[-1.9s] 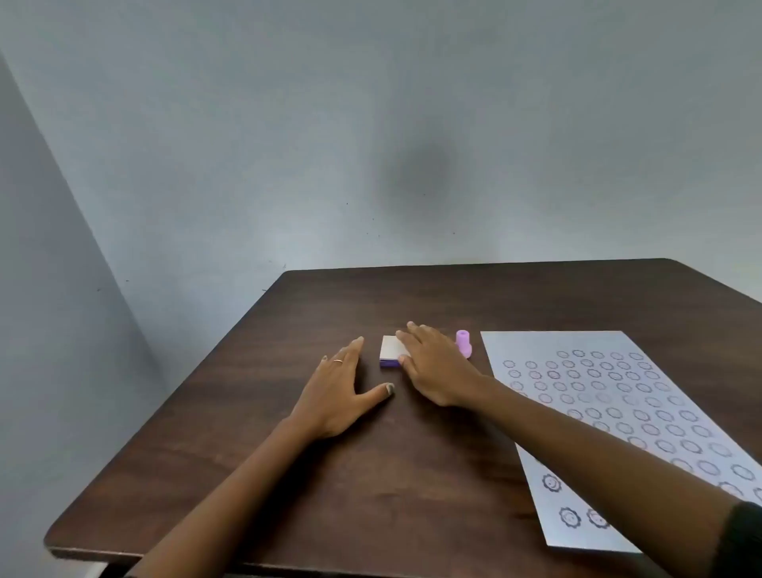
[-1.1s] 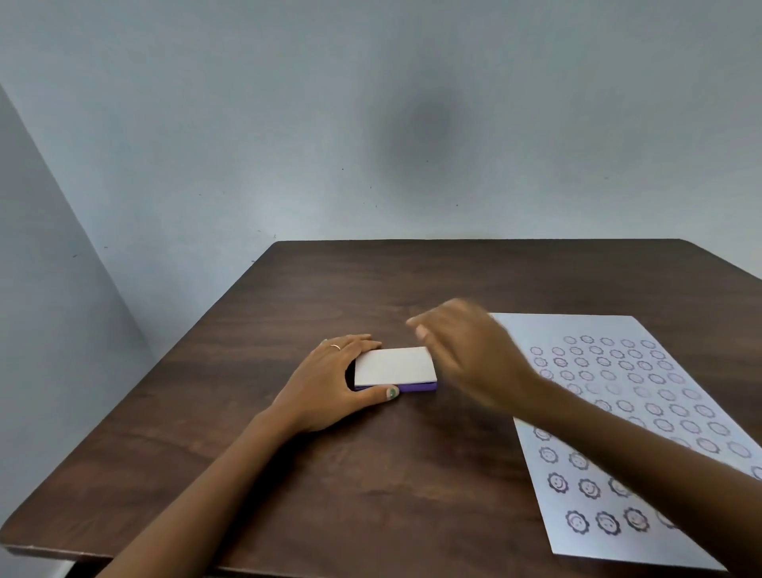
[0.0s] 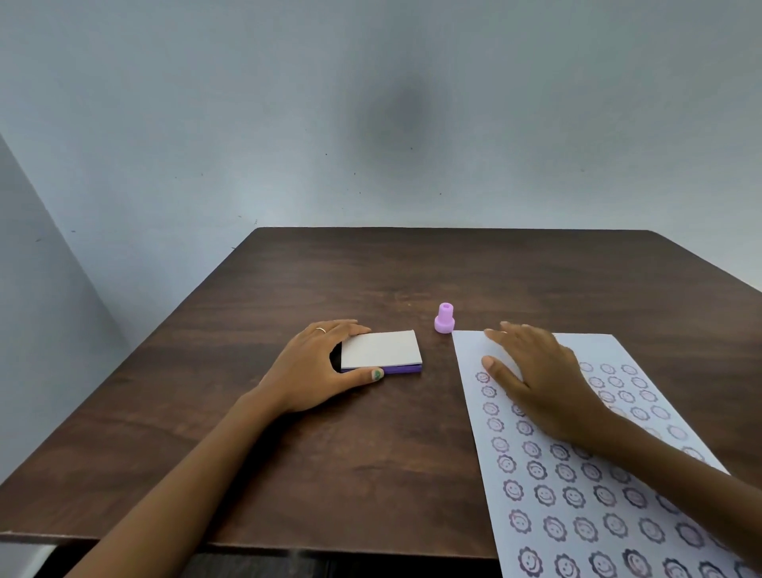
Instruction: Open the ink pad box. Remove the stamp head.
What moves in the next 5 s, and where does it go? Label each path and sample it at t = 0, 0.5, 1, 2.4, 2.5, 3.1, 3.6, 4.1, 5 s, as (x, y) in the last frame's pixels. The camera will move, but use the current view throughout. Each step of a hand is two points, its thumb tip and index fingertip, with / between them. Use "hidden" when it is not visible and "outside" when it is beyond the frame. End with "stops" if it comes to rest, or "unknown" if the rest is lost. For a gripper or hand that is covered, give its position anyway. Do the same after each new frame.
small pink stamp: (445, 316) (445, 316) hidden (444, 316) (446, 308) (483, 294) (481, 292) (489, 289) (447, 297)
pink stamp cap with yellow smiley: (444, 329) hidden hidden (441, 327) (439, 319) (472, 292) (472, 292) (451, 318) (444, 336)
white paper sheet with smiley prints: (583, 446) (571, 420) stops
left hand: (378, 371)/(371, 328) (378, 379)/(370, 329) (380, 379)/(343, 288) (376, 378)/(367, 334) (377, 377)/(366, 333) (475, 303)/(462, 269) (475, 296)/(470, 281) (457, 322)/(456, 308) (362, 326)/(362, 308)
right hand: (485, 355)/(485, 327) (401, 363)/(387, 333) (391, 291)/(390, 298) (436, 327)/(433, 312) (436, 320)/(435, 302) (490, 281)/(469, 295) (489, 285)/(472, 291) (497, 286)/(488, 284) (444, 291)/(441, 286)

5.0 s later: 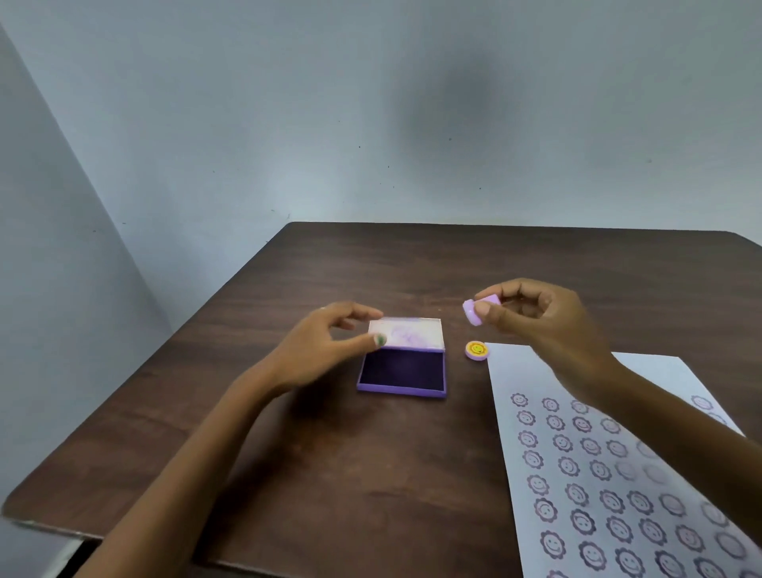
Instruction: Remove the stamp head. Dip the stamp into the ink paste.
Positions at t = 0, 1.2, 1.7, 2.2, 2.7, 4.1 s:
small pink stamp: (481, 310) (376, 363) (375, 365) (378, 367) (377, 364) (395, 330)
left hand: (385, 336)/(387, 316) (374, 387)/(373, 333) stops
right hand: (478, 304)/(474, 297) (370, 371)/(364, 352) (371, 372)/(363, 354) (374, 372)/(366, 354) (374, 365)/(370, 350) (399, 328)/(393, 316)

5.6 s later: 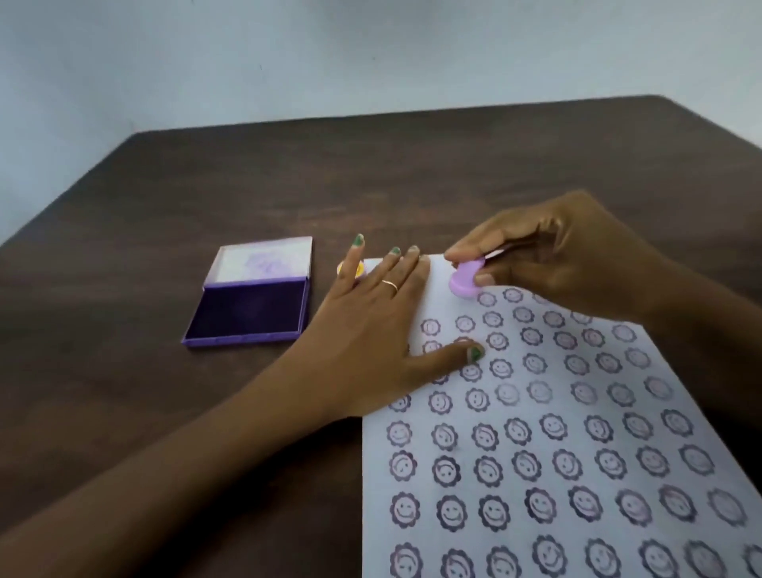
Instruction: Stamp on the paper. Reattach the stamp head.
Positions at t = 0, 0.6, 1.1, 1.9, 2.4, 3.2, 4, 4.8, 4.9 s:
small pink stamp: (468, 277) (463, 285) (463, 288) (462, 290) (463, 289) (484, 224) (492, 205) (483, 211) (472, 218)
pink stamp cap with yellow smiley: (350, 269) (350, 269) (350, 269) (350, 269) (350, 269) (350, 269) (350, 269) (414, 228) (421, 227)
left hand: (479, 346)/(435, 246) (474, 343)/(432, 244) (477, 341)/(432, 244) (475, 346)/(433, 244) (475, 346)/(432, 246) (472, 346)/(435, 244) (369, 260)/(381, 233) (420, 230)/(425, 205) (424, 228)/(428, 202)
right hand: (472, 279)/(447, 249) (472, 285)/(441, 256) (471, 285)/(438, 262) (457, 297)/(435, 270) (455, 299)/(436, 274) (493, 228)/(483, 195) (516, 203)/(495, 178) (509, 202)/(490, 180) (502, 216)/(483, 192)

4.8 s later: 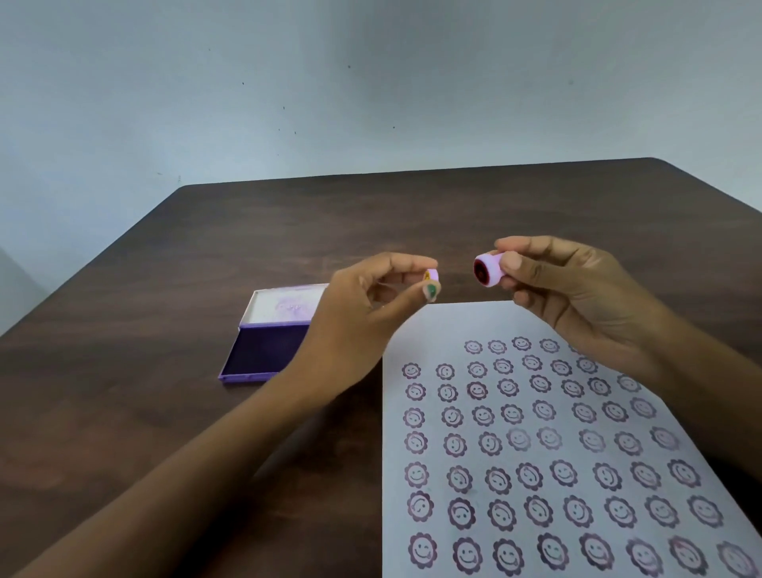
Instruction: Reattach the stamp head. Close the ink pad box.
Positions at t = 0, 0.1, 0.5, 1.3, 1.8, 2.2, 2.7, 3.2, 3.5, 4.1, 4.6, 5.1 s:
purple ink pad box with white lid: (277, 336) (277, 336) (277, 336) (277, 336) (277, 336) (277, 336) (185, 365) (191, 363) (192, 362) (192, 363) (213, 358) (219, 356)
small pink stamp: (492, 268) (482, 275) (470, 286) (467, 288) (445, 303) (442, 306) (382, 292) (342, 327) stops
pink stamp cap with yellow smiley: (431, 282) (437, 282) (446, 287) (444, 289) (426, 305) (425, 307) (375, 303) (346, 341) stops
white paper sheet with smiley prints: (549, 429) (549, 429) (549, 429) (549, 429) (549, 429) (549, 429) (549, 429) (549, 429) (526, 420) (533, 389) (522, 391) (522, 391)
left hand: (436, 284)/(440, 262) (440, 283)/(443, 260) (445, 293)/(447, 266) (442, 295)/(443, 267) (405, 268)/(409, 250) (290, 317)/(288, 274) (260, 385)/(263, 303) (268, 384)/(264, 306) (268, 380)/(264, 306) (267, 379)/(265, 313) (265, 381)/(260, 320) (264, 384)/(259, 323)
right hand: (515, 262)/(498, 242) (508, 274)/(491, 253) (491, 299)/(472, 268) (486, 309)/(465, 272) (453, 304)/(444, 289) (448, 309)/(442, 292) (384, 283)/(378, 268) (329, 322)/(331, 281) (388, 323)/(394, 282) (405, 293)/(415, 257) (314, 285)/(314, 282) (320, 279)/(320, 281)

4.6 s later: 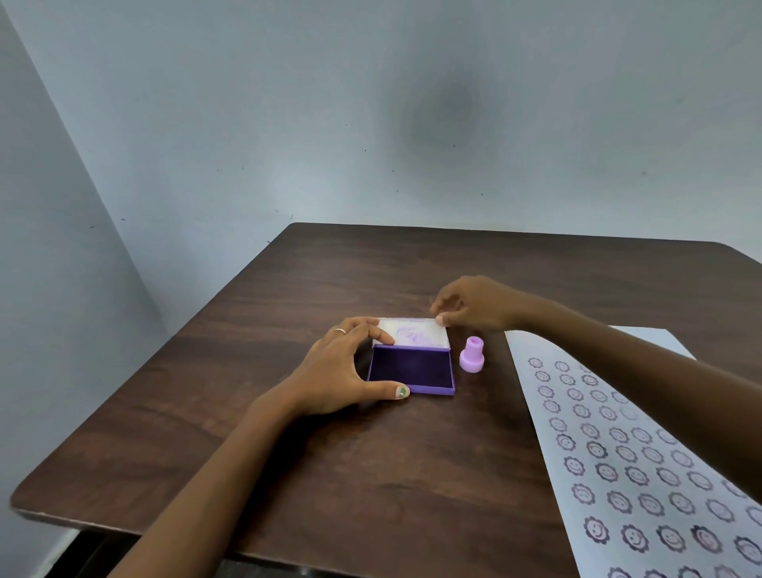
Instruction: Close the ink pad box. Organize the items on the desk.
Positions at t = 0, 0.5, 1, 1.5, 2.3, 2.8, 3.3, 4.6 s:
purple ink pad box with white lid: (412, 359) (412, 359) (409, 353) (404, 358) (403, 365) (411, 366) (397, 339) (417, 325)
small pink stamp: (473, 353) (473, 353) (473, 353) (473, 353) (473, 353) (473, 353) (473, 353) (469, 320)
pink stamp cap with yellow smiley: (472, 367) (472, 367) (472, 367) (472, 367) (472, 367) (472, 367) (472, 367) (467, 331)
white paper sheet with smiley prints: (636, 424) (636, 424) (636, 424) (636, 424) (636, 424) (636, 424) (613, 420) (601, 412)
left hand: (406, 389)/(397, 340) (406, 390)/(396, 342) (403, 386)/(386, 326) (399, 381)/(384, 324) (397, 382)/(390, 334) (429, 383)/(438, 334) (406, 348)/(418, 313) (426, 333)/(435, 299)
right hand: (436, 317)/(431, 315) (435, 313)/(433, 315) (436, 298)/(425, 301) (430, 326)/(418, 329) (428, 382)/(413, 361) (482, 334)/(470, 327) (524, 350)/(534, 317) (468, 322)/(470, 318)

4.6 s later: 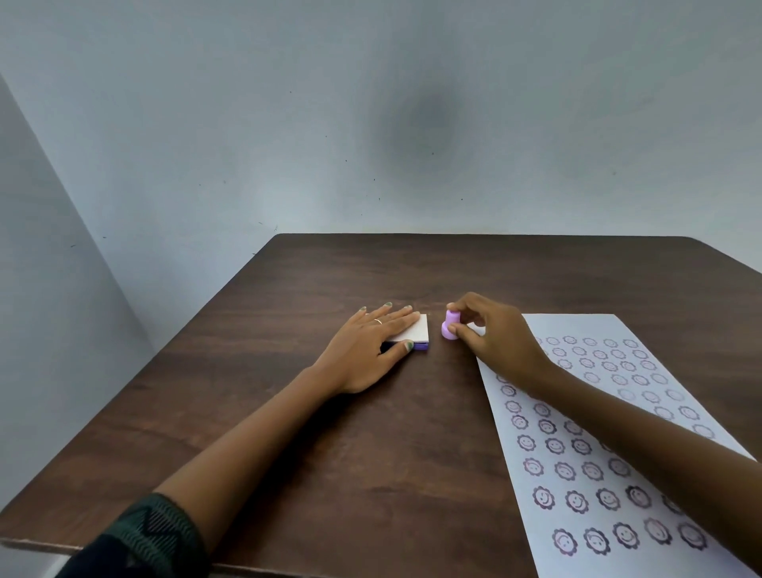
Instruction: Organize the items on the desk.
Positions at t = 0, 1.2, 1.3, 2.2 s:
purple ink pad box with white lid: (401, 331) (412, 323) (412, 322) (407, 316)
left hand: (411, 339)/(418, 306) (429, 334)/(425, 296) stops
right hand: (451, 326)/(453, 322) (445, 314)/(450, 294) (443, 324)/(450, 296) (440, 334)/(451, 305)

